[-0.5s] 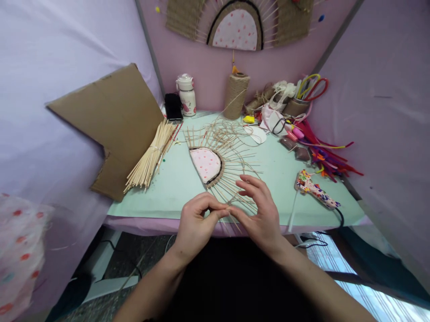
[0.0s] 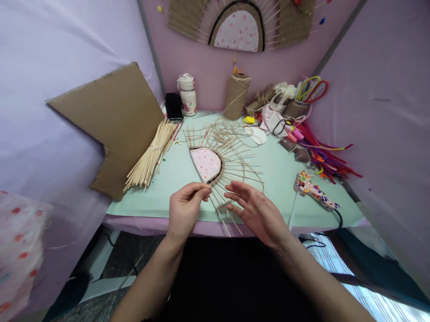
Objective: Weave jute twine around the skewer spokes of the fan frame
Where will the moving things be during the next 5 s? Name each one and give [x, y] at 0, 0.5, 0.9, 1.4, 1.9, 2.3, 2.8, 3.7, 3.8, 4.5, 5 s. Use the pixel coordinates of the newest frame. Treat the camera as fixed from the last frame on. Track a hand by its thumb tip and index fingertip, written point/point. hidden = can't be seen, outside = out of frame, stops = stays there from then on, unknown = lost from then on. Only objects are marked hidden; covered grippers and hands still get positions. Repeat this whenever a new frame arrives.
fan frame with skewer spokes and pink dotted hub: [218, 164] [218, 164] [219, 164] [221, 164] [221, 164] [221, 164] [221, 164] [226, 161] [228, 163] [236, 158] [237, 157]
loose jute twine strand: [243, 174] [243, 173] [244, 173] [246, 178] [246, 178] [246, 178] [246, 178] [252, 177] [254, 178] [255, 195] [255, 195]
left hand: [209, 189]/[211, 191] [222, 192]/[226, 191] [209, 190]/[213, 193] [177, 244]/[168, 258] [182, 237]/[174, 254] [192, 211]/[194, 215] [165, 209]/[158, 216] [198, 175]/[213, 168] [200, 173]/[211, 168] [215, 159]/[207, 144] [215, 148]/[222, 142]
right hand: [248, 190]/[233, 185] [255, 190]/[235, 182] [260, 192]/[238, 182] [277, 177]/[267, 186] [281, 178]/[279, 188] [305, 175]/[298, 183] [276, 186]/[270, 194] [261, 175]/[258, 179] [261, 176]/[258, 179] [230, 180]/[225, 159] [256, 163]/[244, 145]

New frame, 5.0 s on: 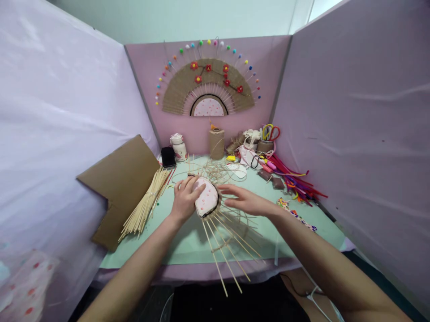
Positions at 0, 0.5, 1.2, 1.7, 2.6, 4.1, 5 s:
fan frame with skewer spokes and pink dotted hub: [215, 197] [208, 165] [192, 165] [201, 166] [208, 165] [199, 175] [198, 178]
colorful patterned hot glue gun: [293, 213] [293, 213] [293, 213] [293, 213] [293, 213] [209, 196] [206, 197]
loose jute twine strand: [237, 229] [225, 178] [219, 173] [225, 173] [227, 175] [200, 204] [201, 207]
left hand: [199, 191]/[204, 185] [200, 171]/[199, 162] [200, 175]/[197, 171] [204, 179]/[201, 177] [200, 182]/[191, 165] [206, 190]/[197, 177] [207, 190]/[204, 177]
right hand: [225, 201]/[217, 187] [277, 189]/[273, 188] [222, 186]/[223, 190] [226, 182]/[234, 182] [222, 186]/[226, 187] [208, 202]/[211, 209] [208, 202]/[208, 211]

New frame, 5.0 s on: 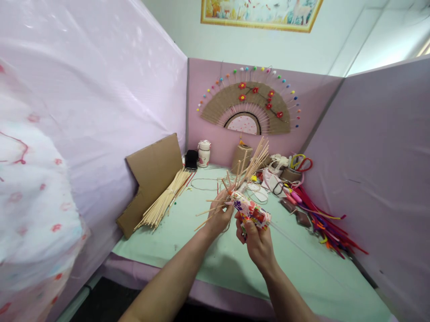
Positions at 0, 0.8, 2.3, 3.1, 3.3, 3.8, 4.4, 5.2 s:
fan frame with skewer spokes and pink dotted hub: [232, 188] [234, 186] [220, 179] [223, 184] [228, 185] [229, 189] stops
colorful patterned hot glue gun: [251, 211] [275, 219] hidden [306, 252] stops
loose jute twine strand: [226, 218] [231, 216] [244, 209] [254, 220] [251, 218] [249, 212] stops
left hand: [237, 203]/[238, 188] [232, 200]/[232, 185] [215, 196]/[226, 188] [218, 201]/[230, 194] [221, 204]/[234, 198] [223, 205]/[234, 197] [229, 209]/[237, 197] [227, 207]/[235, 197]
right hand: [246, 216]/[239, 225] [264, 223]/[261, 221] [271, 224]/[270, 225] [270, 219]/[272, 222] [256, 210]/[259, 215] [256, 209]/[256, 209] [249, 213]/[249, 214] [250, 215]/[249, 214]

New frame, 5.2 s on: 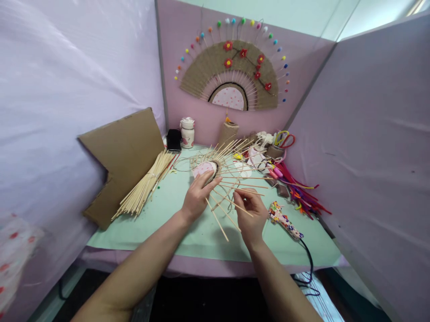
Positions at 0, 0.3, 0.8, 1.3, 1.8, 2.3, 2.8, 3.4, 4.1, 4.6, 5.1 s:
fan frame with skewer spokes and pink dotted hub: [215, 170] [216, 170] [220, 177] [224, 182] [226, 183] [225, 183] [225, 183] [226, 183] [225, 183] [221, 180] [220, 179]
loose jute twine strand: [233, 192] [233, 193] [240, 197] stops
left hand: [212, 188]/[221, 177] [211, 188]/[222, 180] [216, 193]/[230, 187] [228, 205]/[243, 197] [230, 208]/[244, 202] [228, 206]/[238, 199] [229, 207]/[243, 202] [230, 210]/[243, 204] [227, 206]/[238, 197] [217, 203]/[227, 187] [214, 191]/[219, 179]
right hand: [236, 194]/[234, 193] [235, 193]/[234, 191] [242, 199]/[240, 198] [241, 205]/[240, 202] [243, 206]/[241, 203] [241, 207]/[242, 202] [242, 207]/[240, 203] [242, 206]/[241, 204] [245, 207]/[251, 202] stops

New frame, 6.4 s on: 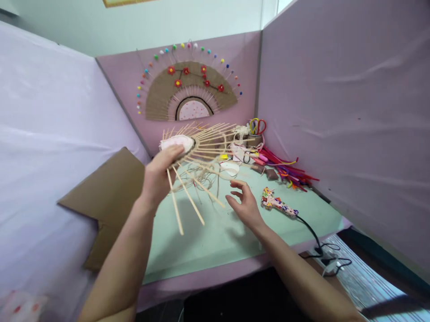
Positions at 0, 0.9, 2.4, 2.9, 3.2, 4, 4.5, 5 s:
fan frame with skewer spokes and pink dotted hub: [191, 146] [193, 172] [199, 171] [198, 170] stops
colorful patterned hot glue gun: [277, 203] [272, 202] [234, 204] [232, 204] [237, 211] [232, 212] stops
loose jute twine strand: [214, 174] [215, 208] stops
left hand: [182, 162]/[183, 151] [189, 190]/[191, 181] [198, 194]/[203, 186] stops
right hand: [228, 196]/[231, 184] [274, 207]/[279, 196] [235, 214]/[231, 203] [235, 214]/[235, 206] [241, 218]/[257, 239] [238, 217]/[249, 236] [237, 218]/[245, 237] [238, 217]/[253, 239]

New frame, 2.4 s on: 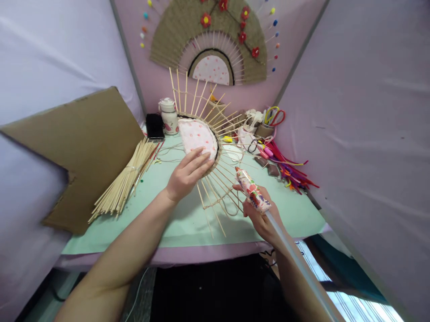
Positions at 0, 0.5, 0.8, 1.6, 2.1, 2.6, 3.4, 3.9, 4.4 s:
fan frame with skewer spokes and pink dotted hub: [213, 143] [212, 141] [210, 138] [210, 138] [210, 138] [211, 138] [197, 140] [207, 148] [213, 153]
colorful patterned hot glue gun: [253, 191] [251, 191] [256, 200] [249, 199] [248, 199] [248, 198] [277, 194] [277, 198] [277, 198]
loose jute twine strand: [231, 191] [231, 191] [231, 191] [231, 191] [231, 191] [231, 191] [231, 191] [233, 181] [236, 184]
left hand: [204, 170]/[213, 162] [204, 170]/[212, 162] [202, 169]/[209, 161] [202, 169]/[209, 162] [203, 170]/[211, 163] [203, 171]/[211, 163] [190, 159]/[197, 151] [202, 165]/[206, 155] [205, 169]/[211, 159]
right hand: [243, 201]/[239, 189] [244, 201]/[242, 192] [251, 207]/[260, 231] [246, 205]/[249, 225] [245, 205]/[244, 224] [245, 204]/[253, 228] [275, 199]/[280, 195] [244, 189]/[241, 182] [239, 184]/[239, 191]

